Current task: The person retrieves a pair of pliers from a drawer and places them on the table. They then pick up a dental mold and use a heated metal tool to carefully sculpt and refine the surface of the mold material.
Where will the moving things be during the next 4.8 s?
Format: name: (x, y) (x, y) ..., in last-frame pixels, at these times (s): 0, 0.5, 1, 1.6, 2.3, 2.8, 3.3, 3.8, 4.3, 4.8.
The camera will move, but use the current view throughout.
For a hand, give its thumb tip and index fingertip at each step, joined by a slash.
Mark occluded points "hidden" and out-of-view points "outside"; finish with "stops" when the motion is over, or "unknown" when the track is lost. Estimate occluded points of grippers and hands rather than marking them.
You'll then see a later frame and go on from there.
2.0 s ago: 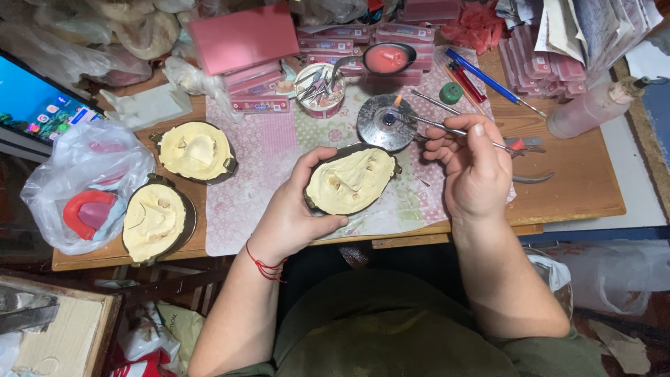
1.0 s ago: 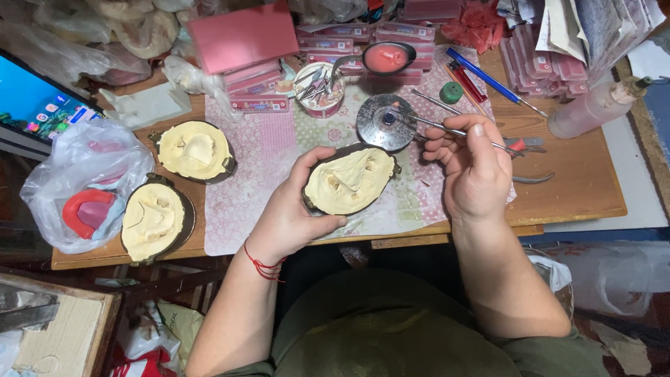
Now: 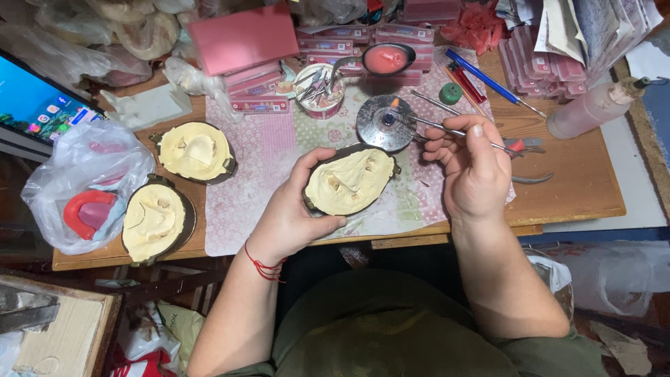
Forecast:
metal wax sculpting tool: (461, 134) (461, 134) (461, 134) (462, 136) (438, 225) (434, 225) (421, 228) (397, 218) (389, 207) (391, 218)
right hand: (477, 126)/(451, 123) (477, 128)/(452, 124) (478, 127)/(451, 125) (478, 128)/(452, 125) (448, 224)/(424, 223) (442, 223)/(419, 222) (424, 228)/(408, 229) (379, 207)/(391, 222) (365, 197)/(366, 208) (380, 213)/(366, 210)

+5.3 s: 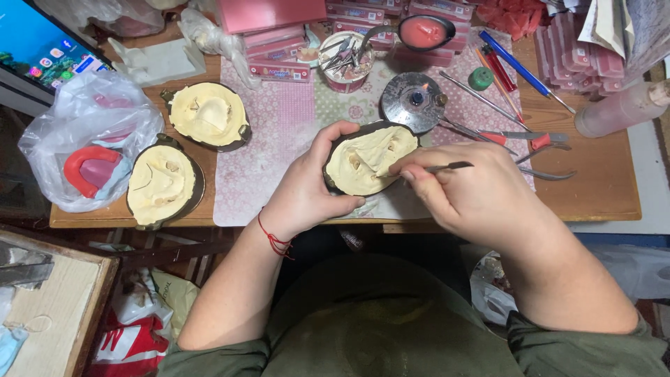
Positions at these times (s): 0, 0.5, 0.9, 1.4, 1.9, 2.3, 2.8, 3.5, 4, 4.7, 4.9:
metal wax sculpting tool: (423, 171) (440, 167) (449, 188) (450, 204) (462, 202) (518, 198) (508, 116) stops
right hand: (408, 170)/(395, 172) (417, 159)/(418, 186) (439, 180)/(410, 180) (452, 203)/(415, 193) (453, 195)/(428, 197) (514, 187)/(467, 186) (521, 101)/(482, 97) (528, 105)/(492, 102) (525, 108)/(491, 103) stops

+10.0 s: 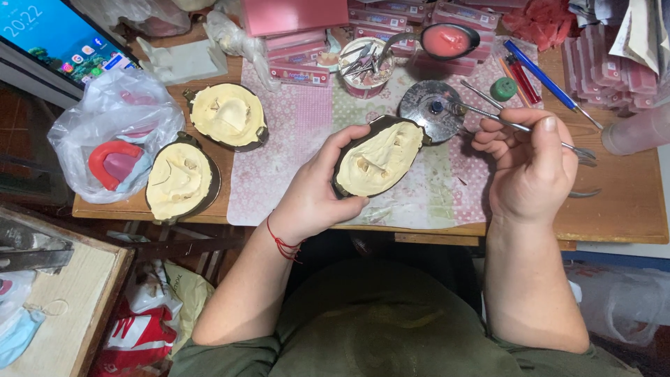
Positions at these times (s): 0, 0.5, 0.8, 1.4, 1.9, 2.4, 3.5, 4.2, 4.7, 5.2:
metal wax sculpting tool: (521, 128) (520, 128) (520, 128) (522, 128) (457, 206) (454, 208) (436, 182) (434, 194) (440, 163) (449, 170)
right hand: (547, 118)/(509, 116) (546, 118)/(508, 116) (547, 119)/(510, 117) (549, 118)/(509, 117) (481, 207)/(449, 204) (473, 208)/(446, 207) (414, 172)/(413, 186) (425, 188)/(403, 188) (424, 160)/(410, 166) (433, 160)/(424, 179)

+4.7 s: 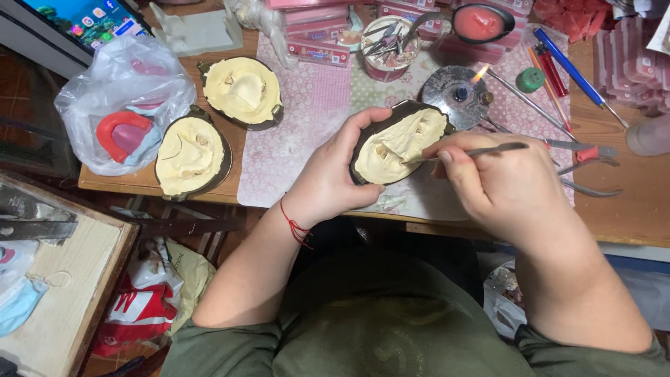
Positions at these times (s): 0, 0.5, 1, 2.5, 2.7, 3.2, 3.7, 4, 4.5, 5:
metal wax sculpting tool: (466, 154) (473, 162) (483, 185) (547, 128) (550, 129) (545, 128) stops
left hand: (374, 189)/(386, 116) (381, 190)/(386, 111) (379, 190)/(388, 114) (372, 212)/(376, 87) (387, 209)/(396, 83) (390, 196)/(384, 92) stops
right hand: (450, 150)/(432, 155) (458, 150)/(445, 170) (479, 183)/(441, 175) (563, 123)/(526, 109) (564, 123)/(528, 109) (561, 122)/(532, 113) (568, 121)/(530, 111) (569, 120)/(532, 111) (566, 121)/(532, 111) (562, 123)/(533, 112)

